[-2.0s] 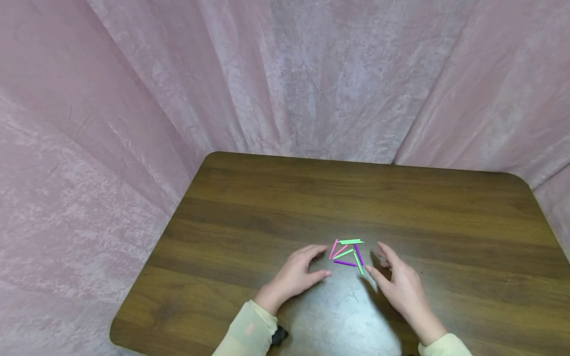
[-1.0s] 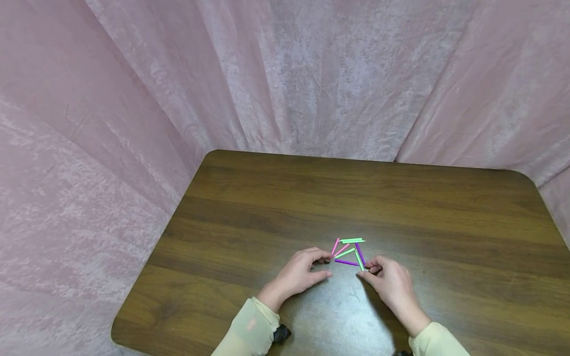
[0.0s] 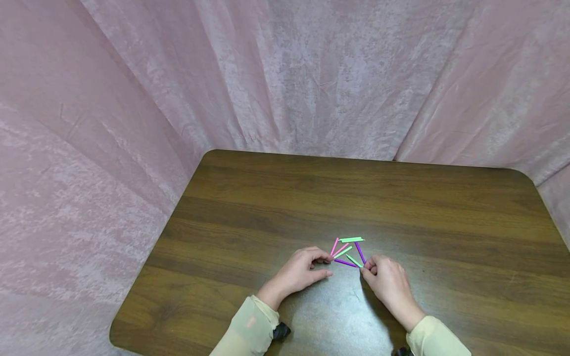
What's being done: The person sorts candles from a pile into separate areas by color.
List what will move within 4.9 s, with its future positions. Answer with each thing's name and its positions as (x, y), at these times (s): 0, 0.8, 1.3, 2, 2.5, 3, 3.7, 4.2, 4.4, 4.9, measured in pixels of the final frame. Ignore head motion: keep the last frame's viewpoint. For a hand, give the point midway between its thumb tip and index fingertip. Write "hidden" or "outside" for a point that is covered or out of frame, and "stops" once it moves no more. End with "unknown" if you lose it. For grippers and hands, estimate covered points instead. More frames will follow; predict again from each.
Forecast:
green candle: (355, 262) (356, 262) (359, 262) (360, 253) (360, 244) (356, 233) (353, 218) stops
right hand: (361, 269) (363, 267) (366, 265) (367, 255) (366, 245) (363, 234) (360, 219) stops

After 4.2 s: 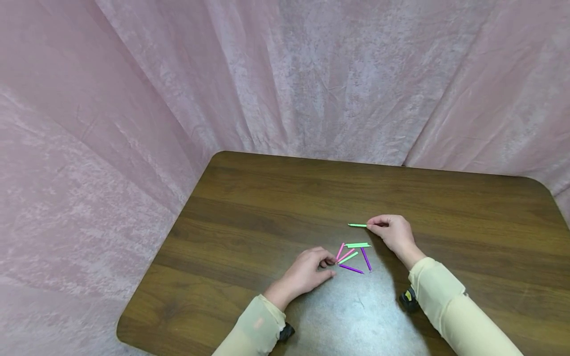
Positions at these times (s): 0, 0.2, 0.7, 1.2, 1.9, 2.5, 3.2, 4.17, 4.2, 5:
green candle: (349, 258) (349, 258) (349, 258) (349, 258) (353, 264) (353, 266) (355, 257) (357, 240) (357, 240) (360, 233)
left hand: (333, 267) (332, 265) (337, 261) (338, 260) (339, 266) (338, 266) (341, 257) (343, 240) (343, 240) (347, 232)
right hand: (365, 225) (365, 226) (365, 228) (366, 227) (376, 231) (378, 237) (377, 247) (373, 257) (372, 257) (369, 262)

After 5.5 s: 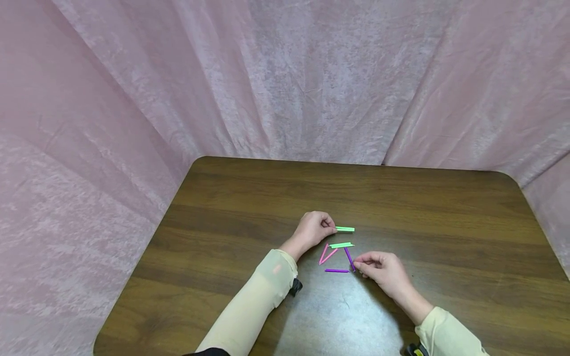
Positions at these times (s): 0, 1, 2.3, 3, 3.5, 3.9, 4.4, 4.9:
left hand: (332, 229) (333, 230) (334, 235) (329, 242) (327, 247) (326, 248) (324, 248) (323, 251)
right hand: (352, 263) (351, 263) (354, 251) (350, 245) (349, 243) (348, 244) stops

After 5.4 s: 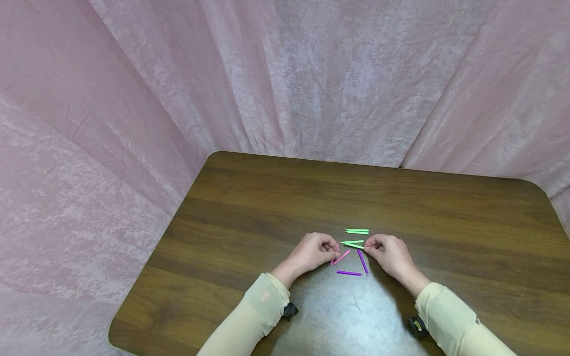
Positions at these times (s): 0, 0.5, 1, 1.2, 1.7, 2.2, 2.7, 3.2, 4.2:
green candle: (354, 245) (357, 241) (358, 234) (358, 231) stops
left hand: (336, 254) (337, 253) (337, 250) (337, 249) (336, 249) (338, 246) (338, 245) stops
right hand: (363, 248) (365, 243) (367, 236) (367, 234) (369, 229) (368, 226) (366, 226) (365, 228) (366, 235)

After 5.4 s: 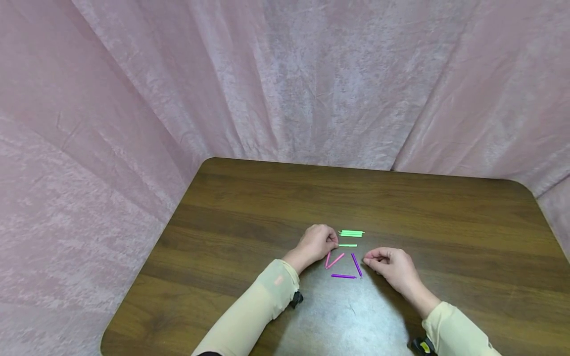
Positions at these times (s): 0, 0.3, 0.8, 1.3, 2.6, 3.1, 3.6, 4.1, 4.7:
green candle: (347, 245) (347, 245) (347, 244) (349, 240) (351, 231) stops
left hand: (334, 245) (334, 244) (334, 243) (336, 239) (337, 230) stops
right hand: (362, 259) (361, 261) (360, 264) (359, 266) (356, 270) (357, 271) stops

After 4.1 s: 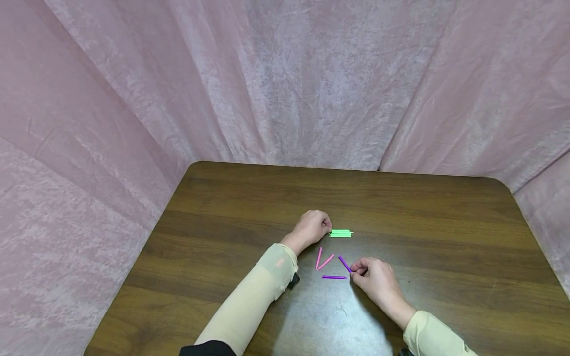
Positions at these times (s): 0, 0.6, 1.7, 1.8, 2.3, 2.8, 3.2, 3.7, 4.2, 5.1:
purple candle: (346, 264) (346, 265) (344, 268) (344, 267) (346, 264) (348, 266) (352, 263) (360, 259) (367, 253) (370, 248)
left hand: (326, 229) (325, 232) (319, 250) (319, 250) (320, 255) (320, 262) (320, 267) (322, 269) (323, 270) (323, 274)
right hand: (349, 272) (350, 273) (350, 274) (351, 272) (354, 270) (355, 267) (359, 264) (367, 258) (374, 253) (377, 247)

